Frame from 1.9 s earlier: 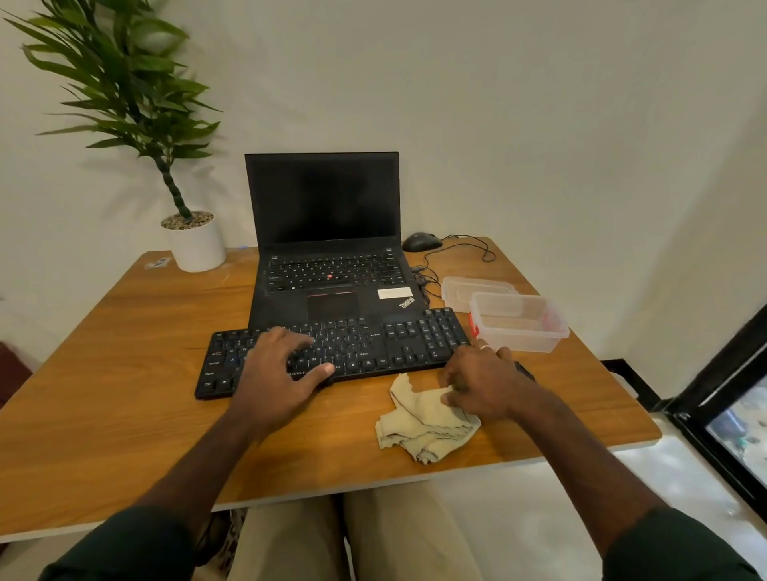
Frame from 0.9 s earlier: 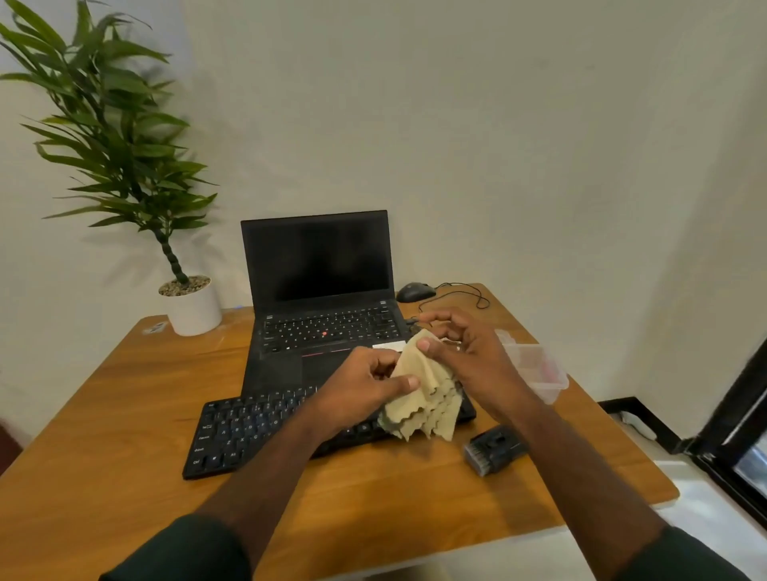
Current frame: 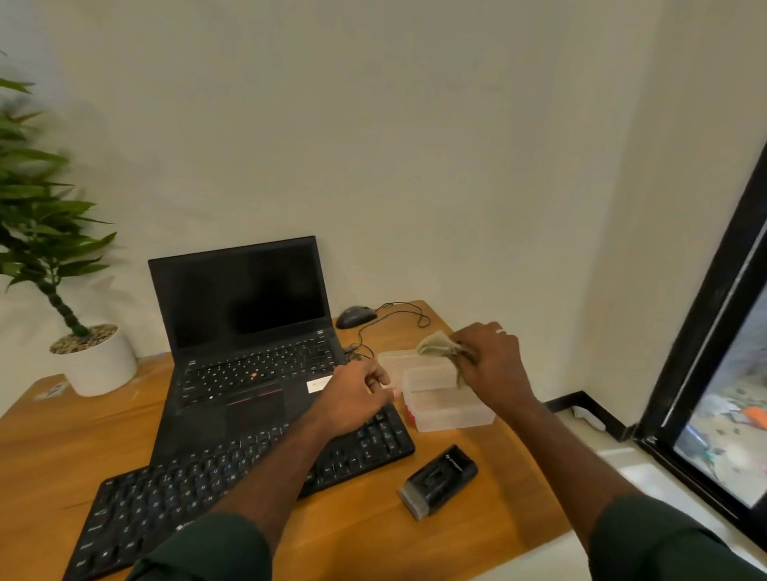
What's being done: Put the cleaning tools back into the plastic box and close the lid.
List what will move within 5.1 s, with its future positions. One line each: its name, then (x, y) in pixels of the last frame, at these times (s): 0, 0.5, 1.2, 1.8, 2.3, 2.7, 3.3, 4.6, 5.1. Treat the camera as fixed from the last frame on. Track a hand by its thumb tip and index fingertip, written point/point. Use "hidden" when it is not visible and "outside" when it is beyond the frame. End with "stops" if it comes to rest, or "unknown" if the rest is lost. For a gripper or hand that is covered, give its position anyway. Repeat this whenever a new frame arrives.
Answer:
beige cleaning cloth: (443, 347) (425, 398) stops
black cleaning brush: (439, 482) (439, 482) (430, 481) (430, 408) (429, 382) (436, 385) (442, 383) (448, 401) (448, 401)
clear plastic lid: (403, 364) (403, 364) (403, 364) (403, 364) (403, 364) (403, 364) (403, 364) (409, 327) (429, 321)
left hand: (398, 390)/(390, 384) (396, 398)/(393, 393) (402, 410)/(397, 405) (384, 390)/(389, 394) (386, 374)/(393, 378) (391, 375)/(397, 378) (389, 381)/(396, 387) (367, 357)/(374, 371) (388, 336)/(399, 361)
right hand: (454, 354)/(449, 342) (430, 402)/(428, 393) (440, 484)/(415, 455) (425, 393)/(421, 378) (426, 359)/(414, 354) (429, 369)/(421, 353) (448, 400)/(437, 371) (456, 335)/(457, 336) (477, 345)/(475, 337)

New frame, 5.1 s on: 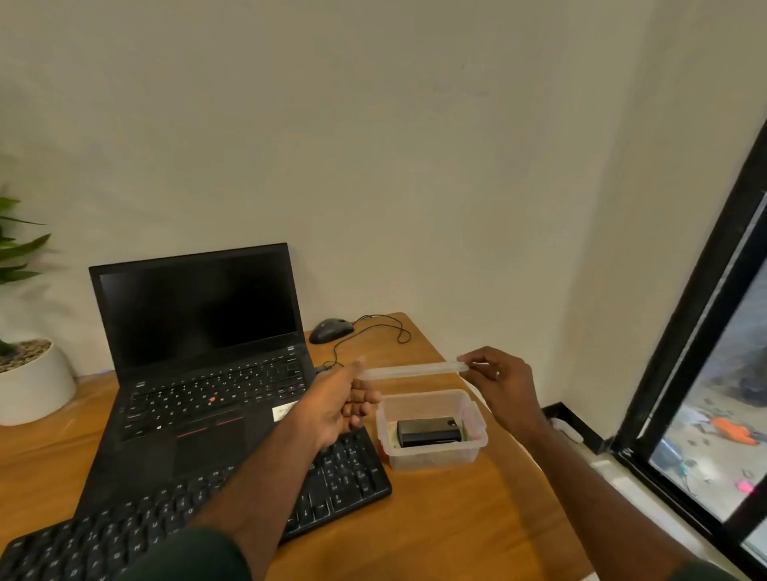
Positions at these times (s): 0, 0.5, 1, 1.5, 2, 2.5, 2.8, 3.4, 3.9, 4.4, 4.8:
clear plastic lid: (412, 370) (436, 414) (432, 418) (432, 412) (429, 411) (427, 409) (427, 409) (388, 341) (375, 338) stops
clear plastic box with red latches: (430, 430) (430, 430) (433, 439) (433, 435) (430, 432) (428, 431) (428, 431) (388, 356) (376, 352) stops
left hand: (365, 362)/(376, 389) (384, 421)/(382, 431) (379, 427)/(378, 443) (383, 420)/(385, 429) (388, 418)/(388, 417) (393, 416)/(388, 419) (389, 415)/(380, 438) (356, 376)/(358, 349) (349, 368)/(353, 350) (277, 435)/(267, 414) outside/(153, 554)
right hand: (463, 370)/(460, 363) (492, 412)/(480, 406) (469, 415)/(474, 402) (469, 407)/(471, 421) (474, 404)/(472, 402) (472, 404)/(471, 402) (472, 405)/(470, 400) (424, 340)/(425, 332) (401, 345)/(407, 330) (371, 399)/(365, 390) (310, 507)/(307, 497)

